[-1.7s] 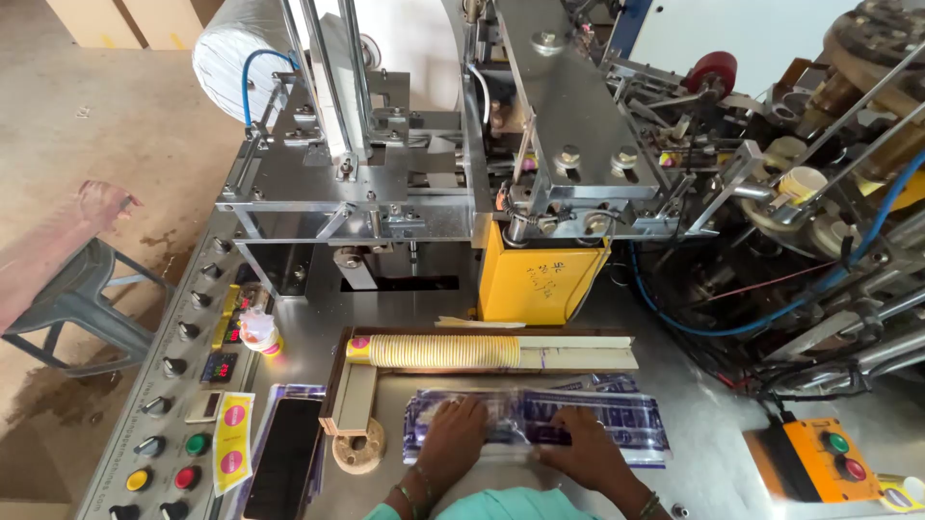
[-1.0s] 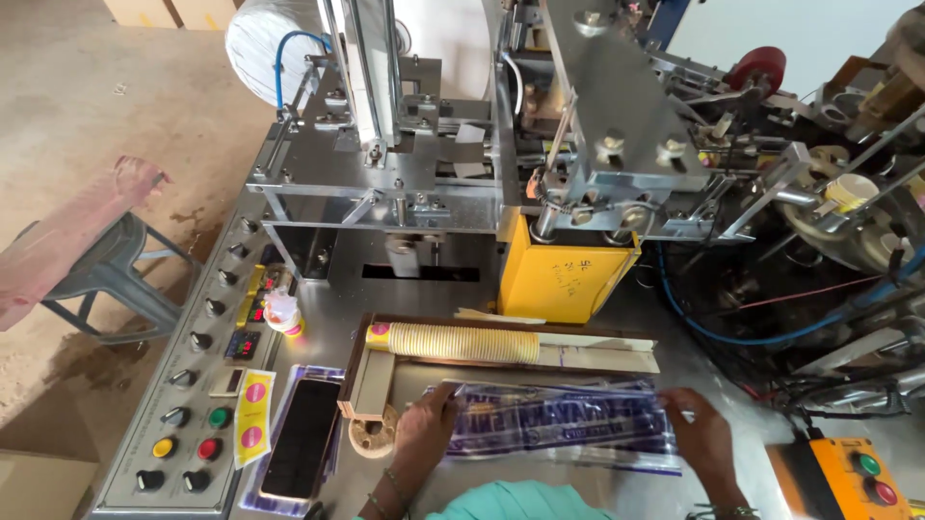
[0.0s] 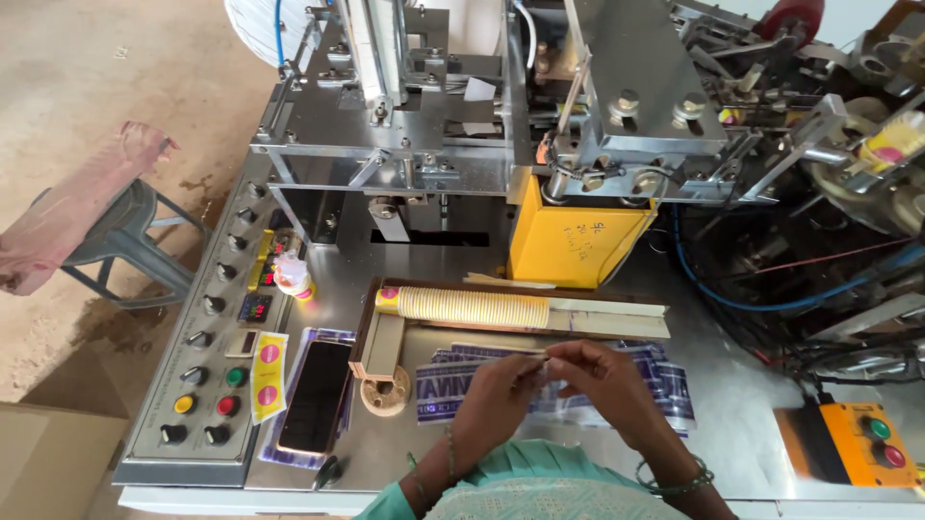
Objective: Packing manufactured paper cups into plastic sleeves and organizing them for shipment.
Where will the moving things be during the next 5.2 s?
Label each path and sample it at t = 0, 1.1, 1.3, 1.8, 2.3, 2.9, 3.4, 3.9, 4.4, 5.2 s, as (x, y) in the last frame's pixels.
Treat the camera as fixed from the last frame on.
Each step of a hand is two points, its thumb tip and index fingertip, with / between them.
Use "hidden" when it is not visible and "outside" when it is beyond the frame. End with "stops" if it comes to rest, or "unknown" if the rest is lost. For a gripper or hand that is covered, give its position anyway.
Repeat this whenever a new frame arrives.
clear plastic sleeve with purple print: (546, 387) (548, 404) (551, 373) (519, 359) (531, 390) (534, 389) (534, 389) (485, 362) (478, 309) (471, 360)
long stack of yellow paper cups: (462, 308) (462, 308) (462, 308) (462, 308) (467, 307) (461, 303) (472, 311) (546, 380) (542, 407) (557, 443)
left hand: (545, 386)/(547, 360) (554, 410)/(530, 407) (542, 383)/(526, 368) (488, 352)/(493, 350) (505, 360)/(503, 358) (514, 349)/(517, 348) (405, 321)/(399, 322) (485, 316)/(497, 305) (471, 254)/(473, 237) (548, 424)/(548, 413)
right hand: (561, 361)/(550, 354) (553, 387)/(560, 389) (561, 380)/(573, 387) (521, 412)/(528, 419) (552, 312)/(551, 306) (573, 319)/(585, 304) (531, 324)/(537, 329) (524, 308)/(512, 266) (514, 348)/(503, 287) (586, 468)/(576, 412)

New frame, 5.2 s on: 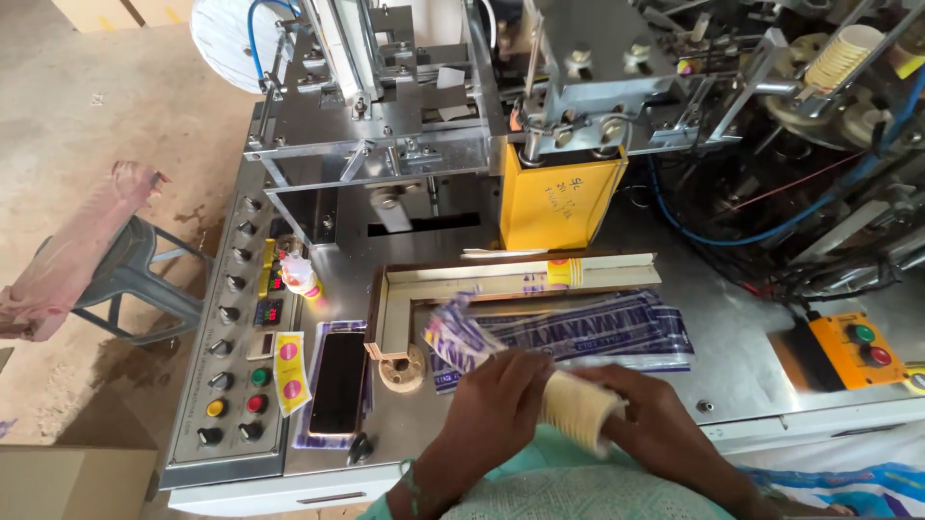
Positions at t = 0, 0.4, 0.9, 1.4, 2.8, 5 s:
clear plastic sleeve with purple print: (470, 339) (521, 285) (577, 363) (615, 392) (509, 388) outside
long stack of yellow paper cups: (556, 397) (512, 277) (572, 379) (628, 420) (510, 419) outside
left hand: (544, 378)/(543, 367) (638, 477)/(663, 459) (601, 404)/(573, 336) (561, 366)/(568, 338) (496, 370)/(511, 364) outside/(68, 507)
right hand: (587, 418)/(572, 370) (557, 334)/(571, 288) (606, 376)/(601, 397) (647, 307)/(631, 316) (552, 346)/(546, 328) (602, 308)/(608, 301)

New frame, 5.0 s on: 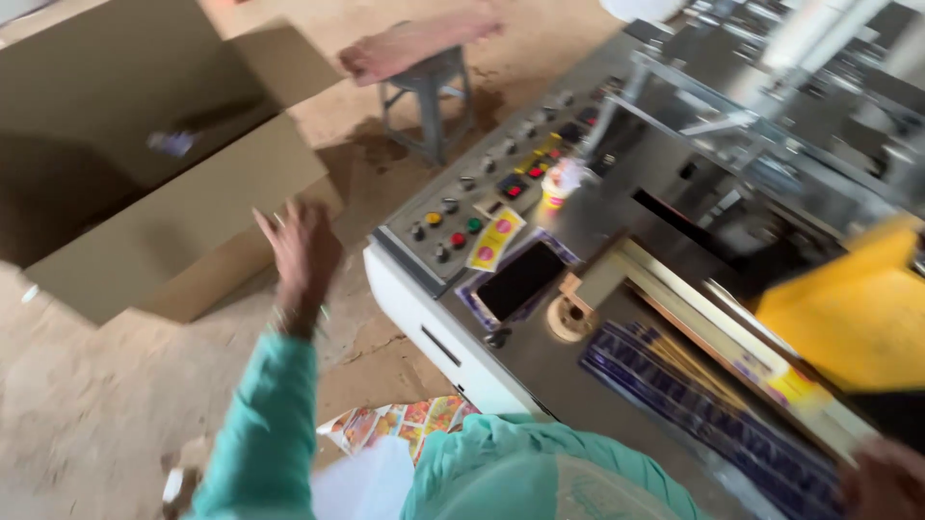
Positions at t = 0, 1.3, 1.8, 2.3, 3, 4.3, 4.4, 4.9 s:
medium stack of yellow paper cups: outside outside outside outside (684, 286) (669, 277) stops
clear plastic sleeve with purple print: (715, 426) (715, 426) (715, 426) (715, 426) (715, 426) (675, 402) (679, 402) (697, 400)
right hand: (831, 435)/(840, 434) outside outside outside (708, 309)/(710, 316) (808, 437)/(826, 434) (802, 449)/(814, 443) (719, 425)/(725, 423)

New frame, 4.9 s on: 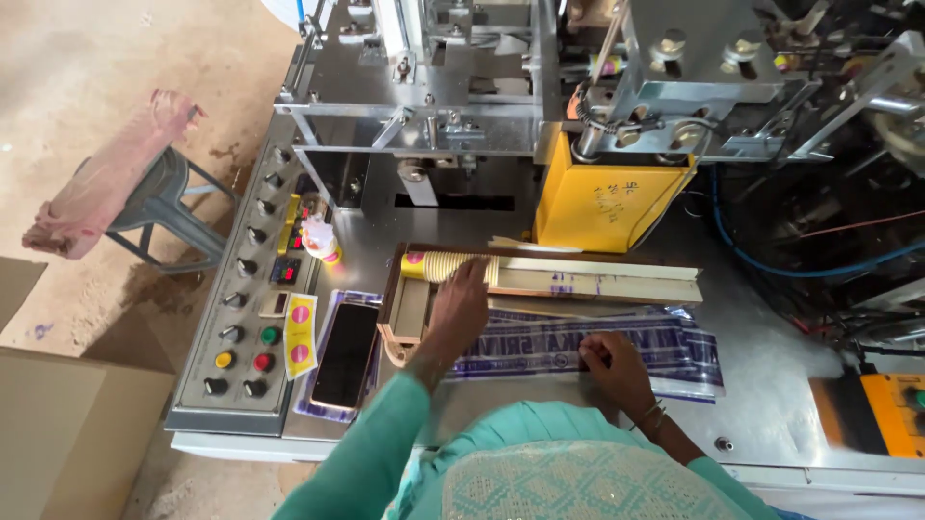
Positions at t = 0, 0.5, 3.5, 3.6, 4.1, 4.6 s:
pink cloth: (113, 173) (113, 173) (113, 173) (113, 173) (113, 173) (126, 137)
left hand: (480, 287)/(486, 263) (503, 246)/(503, 241) outside outside (46, 366)/(49, 359) (21, 238)/(27, 232)
right hand: (581, 356)/(585, 350) (594, 341)/(596, 338) (64, 261)/(69, 255) (59, 242)/(67, 236) (84, 218)/(90, 217) (132, 235)/(126, 236)

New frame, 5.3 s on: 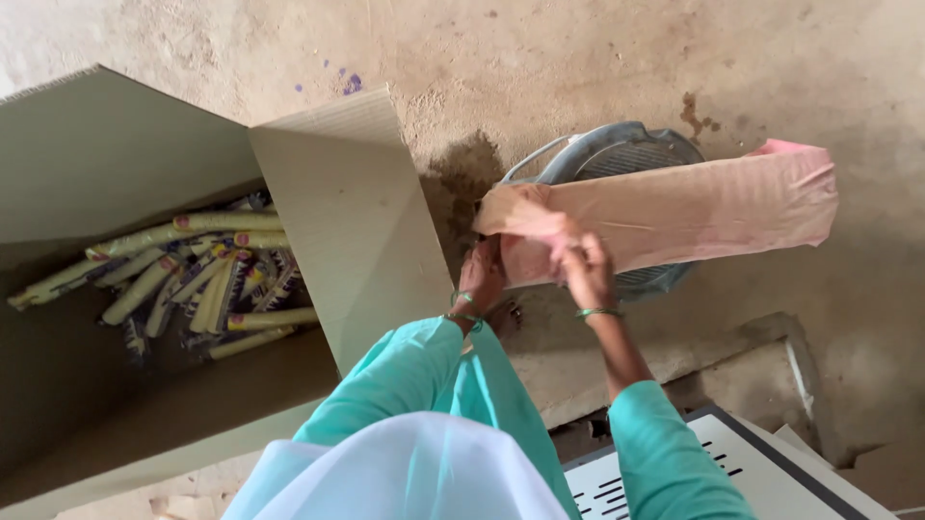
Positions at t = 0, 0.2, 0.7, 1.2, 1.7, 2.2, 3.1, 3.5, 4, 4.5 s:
pink cloth: (662, 212) (659, 211) (650, 209) (652, 203) (649, 210) (657, 204) (669, 209) (667, 215) (667, 225) (700, 246)
stack of white paper cup blanks: hidden hidden hidden hidden (491, 266) (489, 225) (498, 227) (495, 228) (488, 282) outside
left hand: (492, 266)/(487, 241) (487, 263)/(479, 238) (469, 252)/(465, 256) (485, 280)/(455, 266) (524, 312)/(518, 295) (511, 244)/(458, 236) (528, 252)/(465, 223) (527, 255)/(463, 224) (503, 309)/(438, 275) outside/(561, 430)
right hand: (563, 248)/(574, 245) (594, 234)/(602, 233) (518, 256)/(530, 238) (511, 260)/(515, 242) (513, 266)/(518, 248) (590, 216)/(588, 217) (585, 217)/(585, 219) (555, 239)/(555, 231) (577, 283)/(590, 273) outside/(607, 463)

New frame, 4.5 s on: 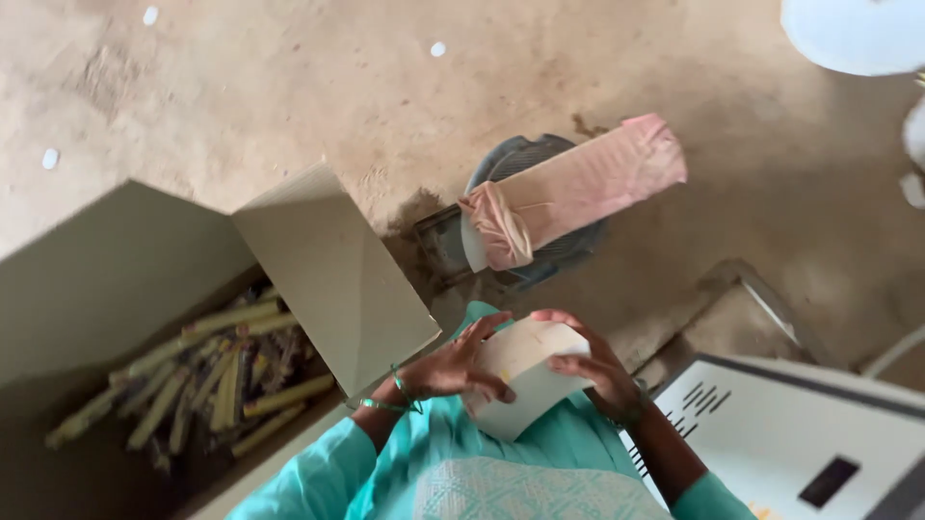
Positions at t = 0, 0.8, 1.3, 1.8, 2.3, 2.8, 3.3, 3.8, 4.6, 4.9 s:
stack of white paper cup blanks: (526, 373) outside outside outside outside outside outside outside outside outside
left hand: (505, 403)/(508, 316) outside outside outside outside outside outside outside outside outside
right hand: (557, 367)/(537, 321) outside outside outside outside outside outside outside outside outside

